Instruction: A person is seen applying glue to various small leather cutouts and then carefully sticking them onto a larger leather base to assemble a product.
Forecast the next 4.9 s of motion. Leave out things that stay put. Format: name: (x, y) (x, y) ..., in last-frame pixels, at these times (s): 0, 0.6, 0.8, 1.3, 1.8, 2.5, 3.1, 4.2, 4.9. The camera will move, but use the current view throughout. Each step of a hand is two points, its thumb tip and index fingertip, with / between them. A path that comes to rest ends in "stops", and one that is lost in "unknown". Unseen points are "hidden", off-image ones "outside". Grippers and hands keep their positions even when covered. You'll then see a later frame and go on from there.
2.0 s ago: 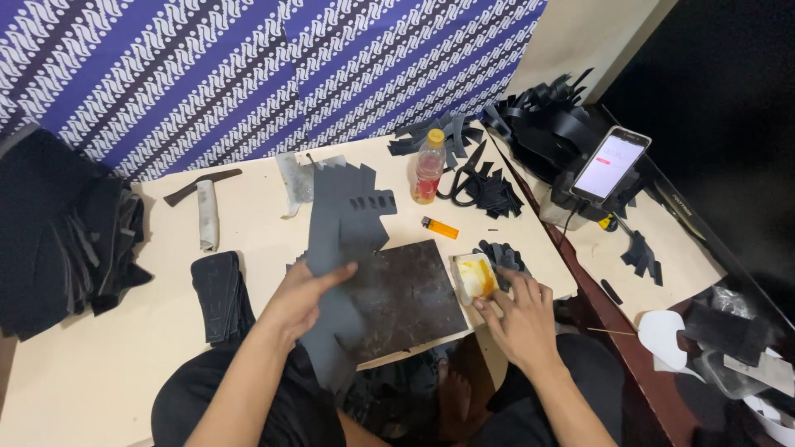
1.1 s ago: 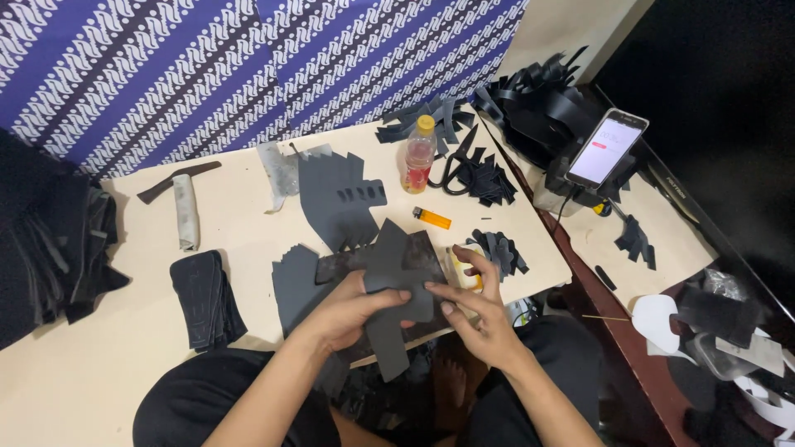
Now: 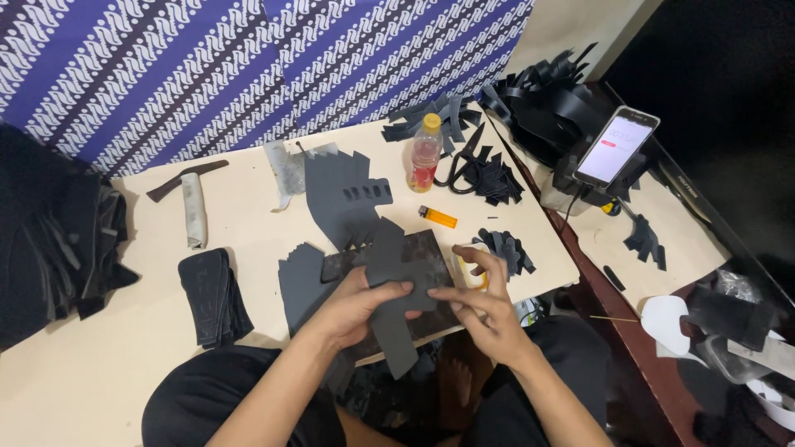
large dark grey leather panel: (394, 292) (318, 214) (318, 196) stops
large dark grey leather panel: hidden (318, 310) (318, 310) (318, 310) (318, 310) (323, 309) (381, 291) (383, 300) (380, 299)
left hand: (422, 285)/(419, 281) (324, 198)/(306, 188) (308, 182)/(301, 173) (315, 199)/(303, 193) (318, 204)/(296, 194) (332, 303)/(289, 278) (399, 272)/(402, 249) (400, 284)/(407, 285) (397, 280)/(407, 274)
right hand: (454, 297)/(428, 294) (501, 273)/(498, 246) (496, 272)/(492, 247) (494, 272)/(490, 249) (493, 273)/(489, 249) (494, 277)/(492, 254) (466, 300)/(454, 278) (446, 300)/(421, 286) (446, 304)/(421, 300)

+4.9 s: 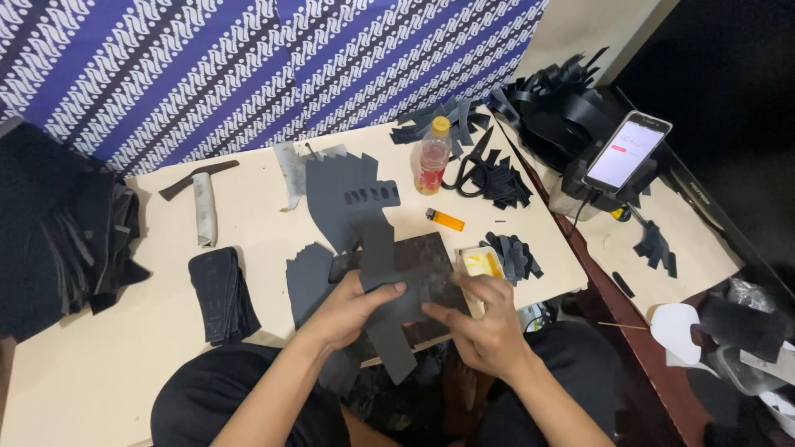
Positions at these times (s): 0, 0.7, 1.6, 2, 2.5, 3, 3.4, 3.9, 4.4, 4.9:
large dark grey leather panel: (386, 302) (317, 225) (320, 203) stops
small dark leather strip: hidden hidden hidden hidden hidden (518, 247) (526, 247) (437, 300) (414, 284) (409, 275)
left hand: (404, 283)/(413, 278) (313, 220)/(304, 209) (310, 200)/(302, 196) (317, 203)/(304, 197) (315, 180)/(293, 166) (326, 206)/(320, 189) (371, 245)/(376, 235) (433, 298)/(447, 305) (410, 282)/(410, 278) (404, 271)/(402, 267)
right hand: (453, 308)/(427, 303) (498, 277)/(499, 253) (494, 272)/(489, 251) (494, 272)/(490, 251) (538, 255)/(560, 222) (510, 260)/(538, 231) (529, 247)/(540, 226) (445, 305)/(464, 257) (468, 294)/(478, 277) (481, 303)/(490, 299)

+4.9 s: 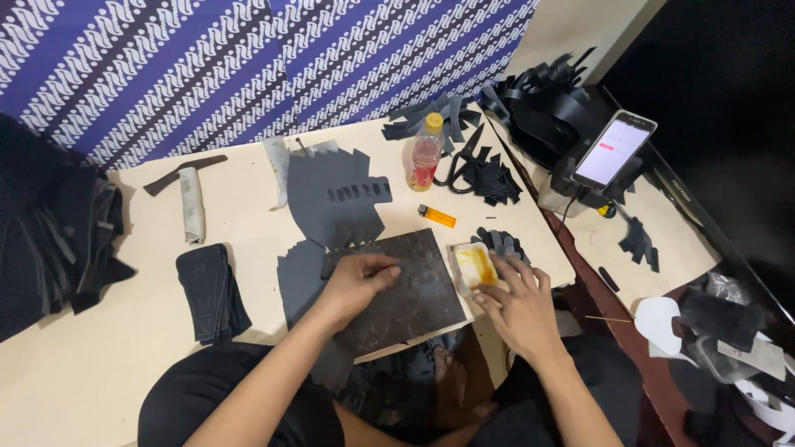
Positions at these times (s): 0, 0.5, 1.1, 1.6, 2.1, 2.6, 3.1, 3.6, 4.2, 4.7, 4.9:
small dark leather strip: (402, 269) (420, 280) (423, 282) (422, 282) (413, 237) stops
small dark leather strip: hidden hidden hidden hidden hidden hidden (508, 243) (507, 241) (511, 245) (428, 291) (405, 276)
left hand: (398, 266)/(395, 262) (412, 281)/(414, 276) (417, 283)/(419, 280) (418, 282)/(419, 282) (413, 239)/(412, 236) (421, 242)/(417, 238) (400, 231)/(402, 231) (413, 276)/(418, 269) (423, 271)/(436, 279) (425, 287)/(429, 289) (402, 274)/(407, 264)
right hand: (473, 297)/(482, 293) (448, 297)/(430, 275) (447, 295)/(431, 275) (451, 296)/(434, 293) (526, 250)/(523, 228) (529, 246)/(528, 221) (502, 260)/(511, 219) (505, 253)/(522, 221) (513, 240)/(532, 208) (425, 317)/(440, 283) (495, 284)/(530, 250)

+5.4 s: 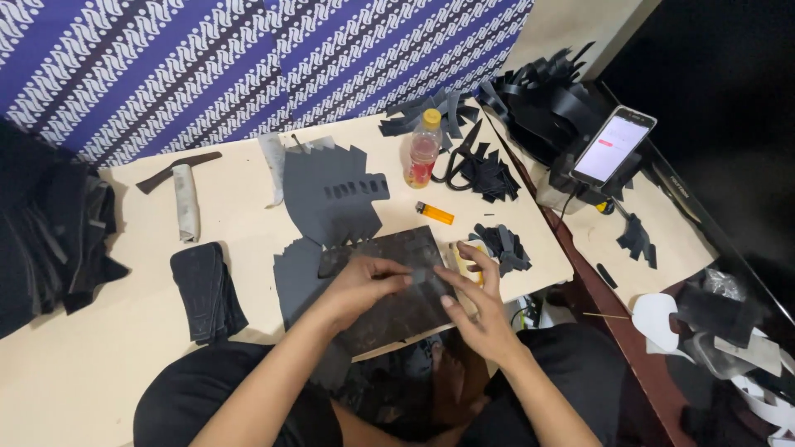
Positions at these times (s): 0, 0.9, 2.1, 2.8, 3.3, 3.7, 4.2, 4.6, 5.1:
small dark leather strip: (419, 276) (418, 277) (406, 238) hidden hidden hidden hidden hidden hidden
small dark leather strip: hidden hidden hidden (469, 251) (412, 267) (412, 270) (427, 275) stops
left hand: (414, 278)/(414, 274) (413, 277)/(415, 275) (409, 237)/(403, 238) (439, 276)/(416, 237) (408, 267)/(410, 261) (407, 268)/(410, 264) (419, 278)/(418, 273) (421, 279)/(425, 281) (418, 272)/(419, 274)
right hand: (444, 295)/(435, 270) (440, 295)/(426, 287) (528, 241)/(541, 213) (480, 260)/(492, 210) (463, 280)/(473, 260) (467, 280)/(469, 273) (466, 297)/(449, 276) (446, 297)/(429, 278) (450, 298)/(428, 285)

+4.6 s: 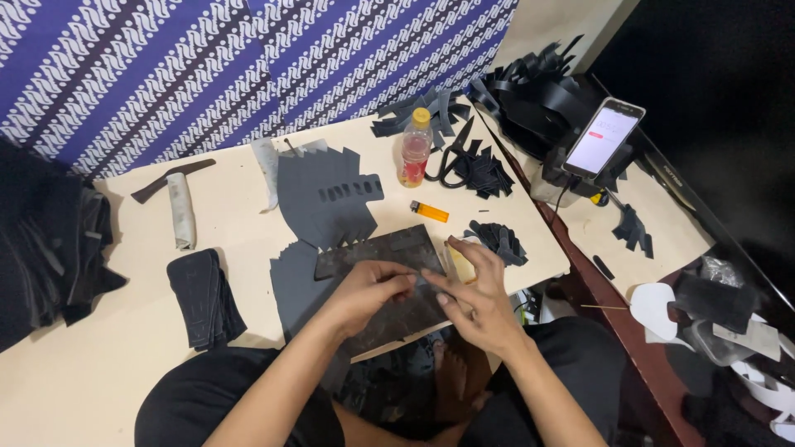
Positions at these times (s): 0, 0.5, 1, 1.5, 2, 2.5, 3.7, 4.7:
small dark leather strip: (419, 277) (416, 274) (395, 240) hidden hidden hidden hidden hidden
small dark leather strip: hidden hidden hidden hidden hidden (494, 227) (496, 231) (427, 263)
left hand: (415, 277)/(419, 279) (412, 271)/(414, 273) (397, 241)/(394, 238) (393, 232)/(383, 224) (378, 241)/(380, 237) (387, 247)/(392, 241) (396, 253)/(402, 249) (425, 271)/(422, 262)
right hand: (439, 294)/(422, 275) (443, 295)/(421, 283) (498, 252)/(493, 228) (514, 241)/(526, 210) (499, 237)/(513, 212) (499, 233)/(513, 209) (493, 246)/(505, 217) (435, 270)/(454, 232)

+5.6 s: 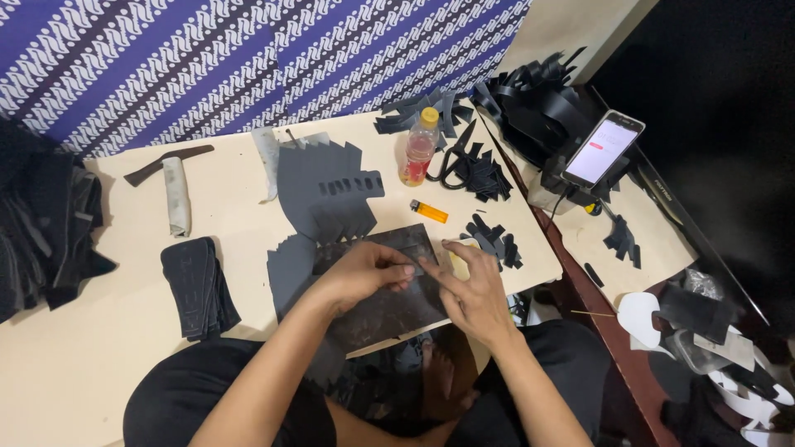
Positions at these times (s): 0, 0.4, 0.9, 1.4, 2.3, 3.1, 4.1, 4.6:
small dark leather strip: (417, 264) (416, 262) (416, 261) (417, 261) (428, 251) hidden hidden hidden
small dark leather strip: hidden hidden hidden hidden hidden (497, 238) (410, 248) (404, 242)
left hand: (414, 271)/(414, 270) (412, 264)/(414, 263) (408, 258)/(411, 259) (410, 260)/(413, 259) (431, 251)/(426, 251) (375, 227)/(378, 226) (405, 249)/(407, 244) (399, 241)/(400, 240)
right hand: (444, 278)/(421, 264) (444, 278)/(415, 265) (445, 278)/(426, 280) (453, 276)/(425, 273) (527, 239)/(525, 223) (496, 250)/(507, 223) (454, 270)/(460, 267) (468, 291)/(478, 294)

